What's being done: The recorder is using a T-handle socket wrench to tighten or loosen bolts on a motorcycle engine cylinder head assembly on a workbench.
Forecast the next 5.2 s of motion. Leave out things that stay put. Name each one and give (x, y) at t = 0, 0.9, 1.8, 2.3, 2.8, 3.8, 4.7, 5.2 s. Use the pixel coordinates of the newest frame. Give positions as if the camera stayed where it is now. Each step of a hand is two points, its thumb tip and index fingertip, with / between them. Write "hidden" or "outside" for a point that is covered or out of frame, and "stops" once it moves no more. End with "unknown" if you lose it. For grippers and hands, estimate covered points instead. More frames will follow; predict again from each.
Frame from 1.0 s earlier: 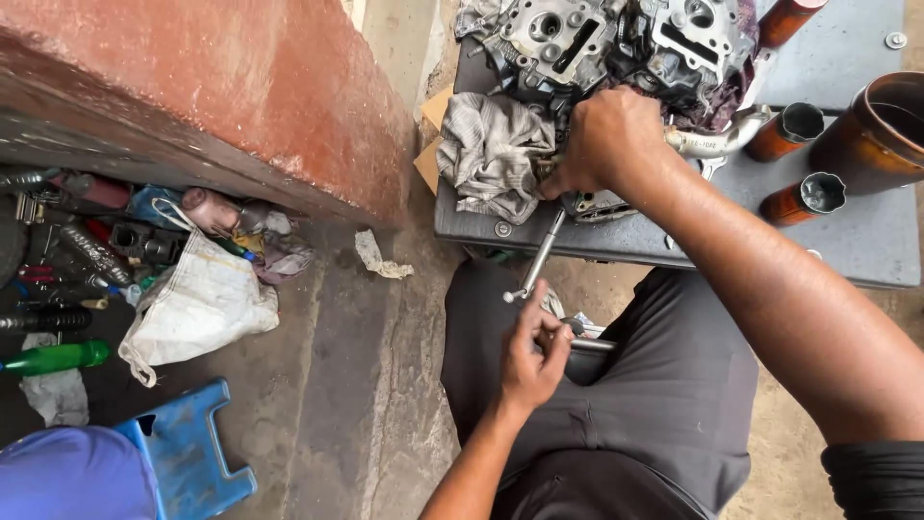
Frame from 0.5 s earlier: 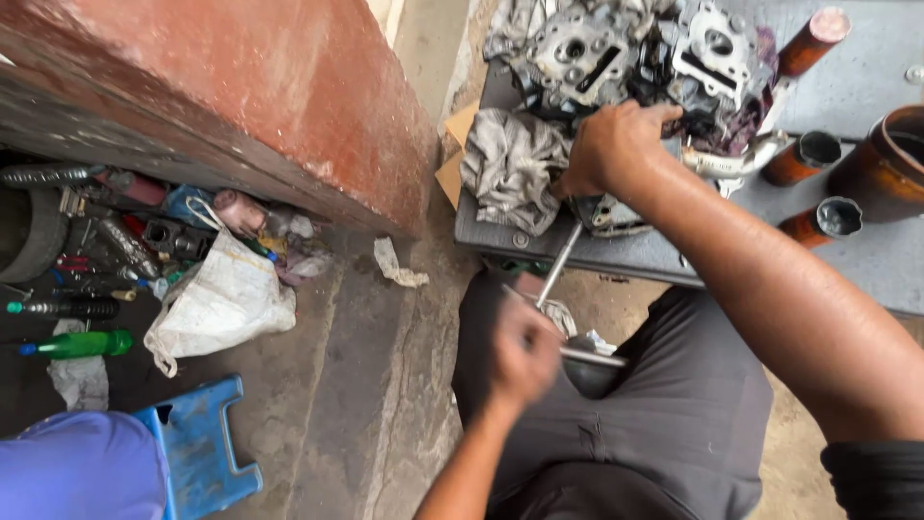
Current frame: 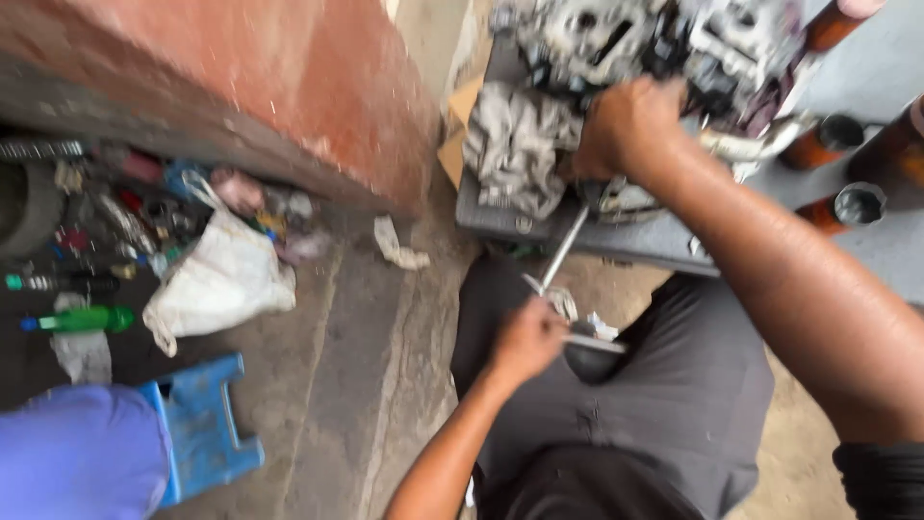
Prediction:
left hand: (560, 321)/(563, 284) (526, 296)/(512, 265) (573, 335)/(581, 299) (524, 298)/(529, 275) (557, 312)/(560, 282) (535, 298)/(542, 281) (569, 338)/(575, 306) (531, 293)/(529, 273)
right hand: (558, 182)/(618, 130) (554, 175)/(610, 142) (548, 174)/(610, 124) (572, 169)/(611, 138) (564, 170)/(610, 128) (566, 173)/(615, 140) (561, 176)/(610, 133) (558, 199)/(617, 128)

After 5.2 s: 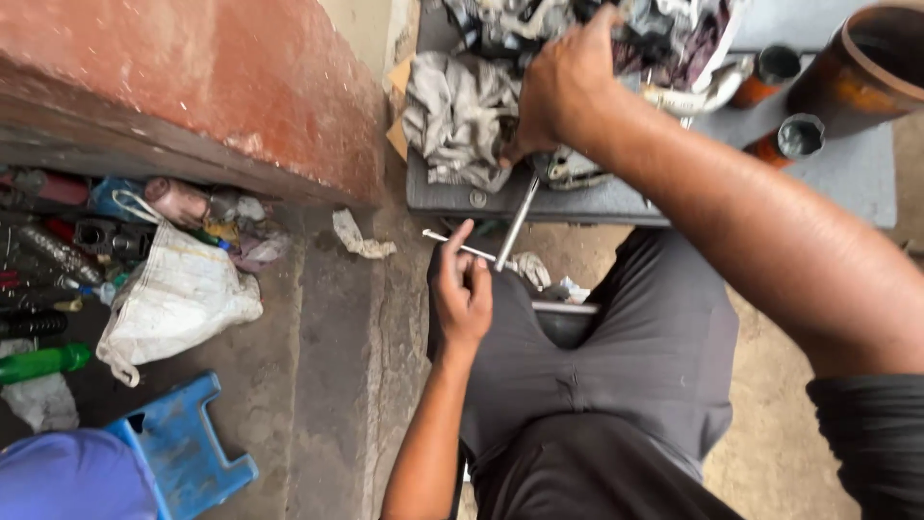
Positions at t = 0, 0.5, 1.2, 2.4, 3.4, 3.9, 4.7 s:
left hand: (495, 268)/(491, 248) (528, 298)/(524, 262) (522, 293)/(523, 274) (522, 302)/(521, 267) (543, 312)/(545, 280) (504, 287)/(508, 269) (480, 268)/(478, 251)
right hand: (511, 169)/(564, 87) (518, 161)/(565, 101) (514, 162)/(561, 89) (509, 163)/(557, 92) (511, 160)/(561, 98) (511, 161)/(557, 99) (518, 170)/(563, 108)

